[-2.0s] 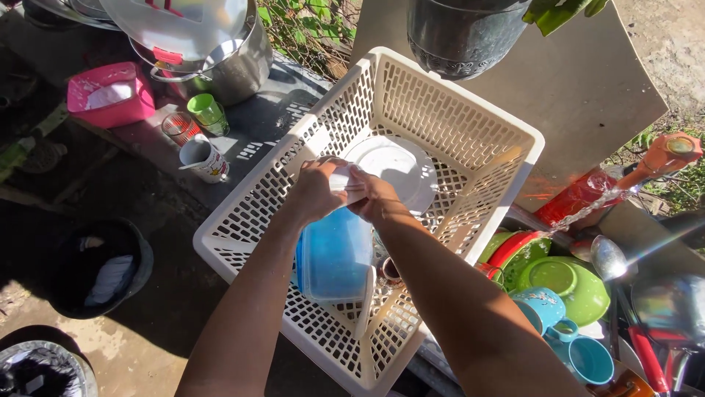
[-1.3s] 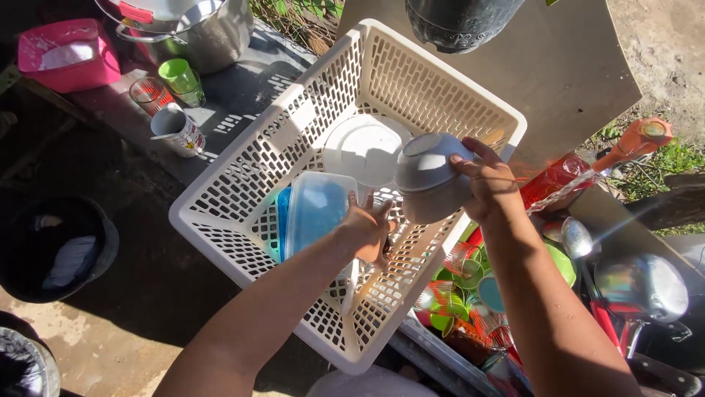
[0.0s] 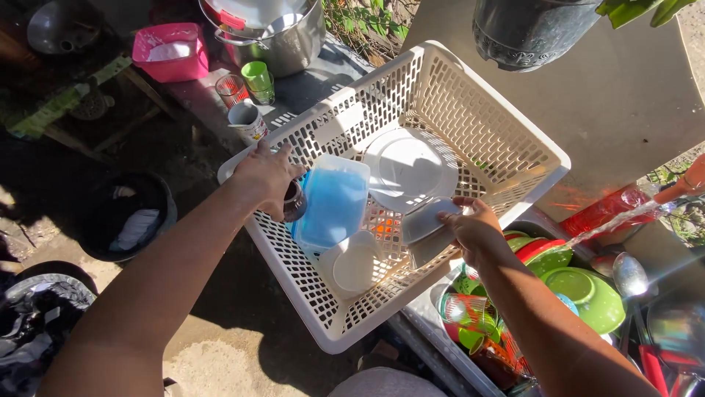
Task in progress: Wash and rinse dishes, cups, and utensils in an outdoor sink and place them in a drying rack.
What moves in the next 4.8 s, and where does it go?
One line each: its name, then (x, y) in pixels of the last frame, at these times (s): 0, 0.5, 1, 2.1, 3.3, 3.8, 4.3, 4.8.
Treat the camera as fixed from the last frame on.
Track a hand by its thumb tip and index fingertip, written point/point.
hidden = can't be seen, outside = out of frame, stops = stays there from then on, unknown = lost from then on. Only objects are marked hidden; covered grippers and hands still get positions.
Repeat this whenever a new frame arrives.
white squarish bowl: (431, 228) (415, 230) (419, 237) (402, 247) (406, 219) (394, 230) (378, 237) (374, 243)
small white round plate: (352, 262) (352, 262) (352, 262) (377, 251) (409, 268) stops
brown mug: (291, 202) (302, 229) (317, 249) stops
translucent plastic container: (334, 202) (334, 202) (363, 207) (348, 201) (343, 210) (337, 199) (324, 186) (341, 139)
left hand: (275, 222)/(304, 170) (321, 234)/(324, 178) (356, 197)/(324, 163) (354, 258)/(352, 240) (386, 213)/(376, 197) (362, 196)/(365, 182) (352, 196)/(323, 149) (326, 175)/(340, 134)
right hand: (439, 212)/(452, 201) (426, 215)/(438, 204) (429, 223)/(441, 211) (402, 279)/(403, 222) (429, 222)/(415, 215) (421, 241)/(417, 237) (392, 230)/(394, 233) (404, 257)/(391, 240)

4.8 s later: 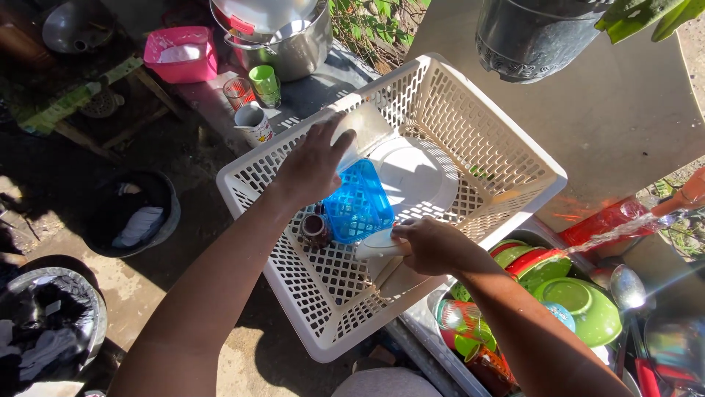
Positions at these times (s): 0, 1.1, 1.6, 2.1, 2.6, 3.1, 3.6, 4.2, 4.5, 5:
white squarish bowl: (379, 244) (394, 247) (396, 247) (377, 237) (372, 230) (374, 242) stops
small white round plate: (399, 276) (423, 267) (419, 265) (417, 263) (401, 270) (412, 294) stops
translucent plastic container: (350, 138) (338, 204) stops
small green plate: (544, 271) (544, 271) (544, 271) (544, 271) (544, 271) (549, 296) (559, 293) (593, 286) (561, 263) (563, 271)
left hand: (334, 175)/(350, 133) (409, 292)/(392, 226) (412, 290)/(386, 222) (383, 263)/(357, 212) (358, 247)/(367, 218) (514, 277)/(519, 259) (544, 304)/(562, 268) (612, 264)/(610, 258) (549, 228)/(554, 225) (534, 233)/(541, 234)
right hand: (409, 258)/(396, 241) (410, 250)/(429, 220) unknown

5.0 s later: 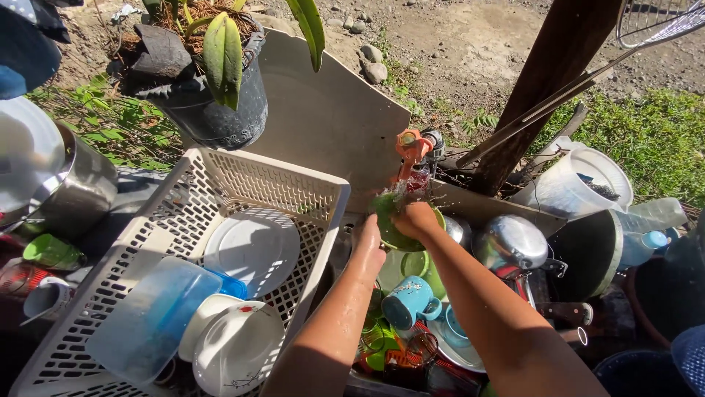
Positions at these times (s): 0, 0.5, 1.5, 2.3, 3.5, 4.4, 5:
small green plate: (405, 222) (415, 215) (392, 211) (227, 352) (229, 369) stops
red and white plate: (392, 271) (392, 271) (392, 271) (392, 271) (400, 226) (413, 211) (375, 219)
left hand: (366, 210)/(374, 206) (391, 214)/(395, 216) (383, 221)/(388, 194) (237, 330)/(220, 312) (375, 229)/(379, 233) (398, 220)/(400, 216) (357, 235)/(362, 208)
right hand: (382, 224)/(383, 222) (407, 247)/(401, 226) (407, 224)/(418, 198) (299, 272)/(302, 264) (408, 204)/(399, 205) (429, 201)/(420, 203) (401, 201)/(394, 211)

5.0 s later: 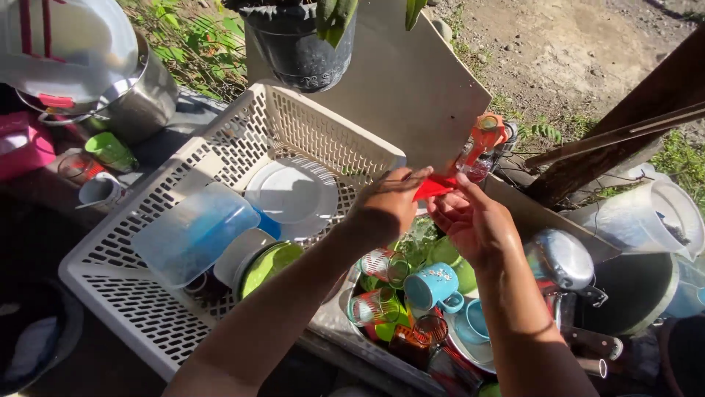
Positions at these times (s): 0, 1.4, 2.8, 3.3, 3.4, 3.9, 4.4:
red and white plate: (434, 186) (272, 281) stops
large green plate: (416, 239) (435, 212) (447, 213) (453, 202) (456, 198) (455, 194) (340, 195)
left hand: (410, 197)/(423, 173) (414, 212)/(419, 197) (411, 202)/(420, 212) (437, 228)/(444, 184) (443, 228)/(441, 183) (427, 202)/(426, 177) (329, 222)/(304, 190)
right hand: (463, 177)/(452, 185) (456, 195)/(449, 196) (452, 243)/(445, 234) (481, 194)/(477, 194) (482, 196)/(479, 193) (477, 195)/(479, 193) (380, 196)/(395, 159)

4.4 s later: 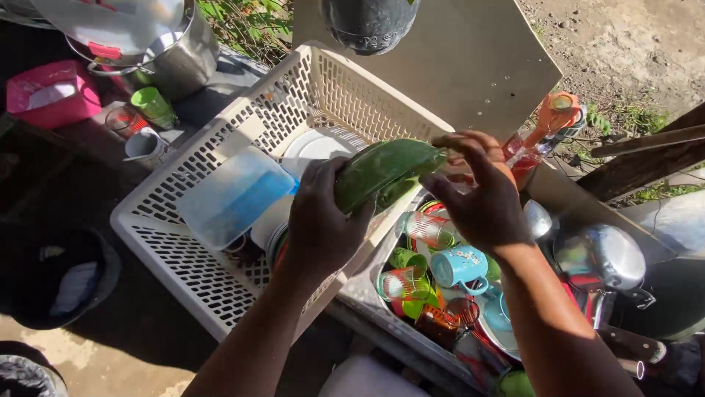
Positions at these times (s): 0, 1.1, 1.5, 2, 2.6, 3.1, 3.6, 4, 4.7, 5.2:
large green plate: (386, 173) (290, 267) (305, 264) stops
green bowl: (491, 266) (479, 259) (482, 261) (465, 194) (480, 196) (483, 201) (492, 179) (496, 180) (342, 248) (310, 261)
left hand: (373, 199)/(350, 164) (387, 274)/(375, 232) (447, 260)/(443, 233) (483, 220)/(462, 178) (453, 180)/(463, 187) (460, 186)/(454, 201) (488, 180)/(489, 158) (496, 182)/(503, 153) (322, 241)/(313, 169) (324, 278)/(301, 218)
right hand: (431, 177)/(451, 139) (457, 246)/(471, 229) (462, 250)/(482, 230) (467, 169)/(470, 176) (467, 184)/(463, 186) (475, 192)/(475, 185) (531, 175)/(512, 176) (534, 181)/(518, 182) (380, 228)/(348, 208) (386, 224)/(384, 204)

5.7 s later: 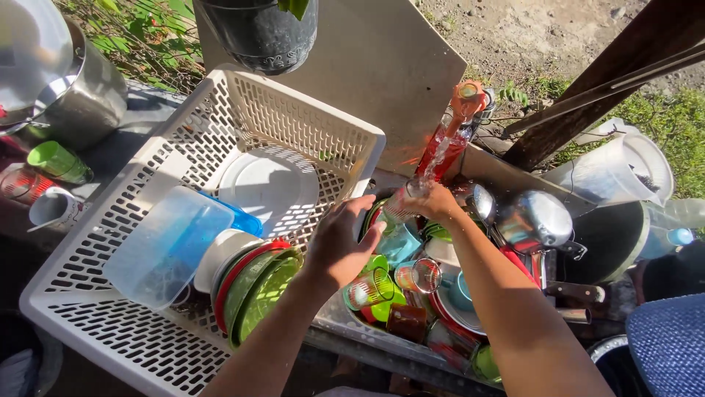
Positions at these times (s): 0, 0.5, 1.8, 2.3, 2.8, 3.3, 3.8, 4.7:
red-striped drinking glass: (402, 204) (423, 196) (415, 179) (412, 200) (423, 193) (437, 182) (442, 207) (169, 311)
left hand: (383, 227)/(373, 198) (418, 180)/(431, 192) (412, 180)/(412, 165) (448, 181)/(439, 197) (439, 171)/(441, 179) (457, 183)/(432, 160) (458, 175)/(460, 186) (203, 315)/(192, 295)
right hand: (403, 206)/(408, 193) (440, 167)/(440, 181) (447, 173)/(440, 171) (439, 176)/(420, 171) (447, 167)/(434, 167) (462, 163)/(452, 153) (465, 165)/(456, 163) (327, 195)/(316, 180)

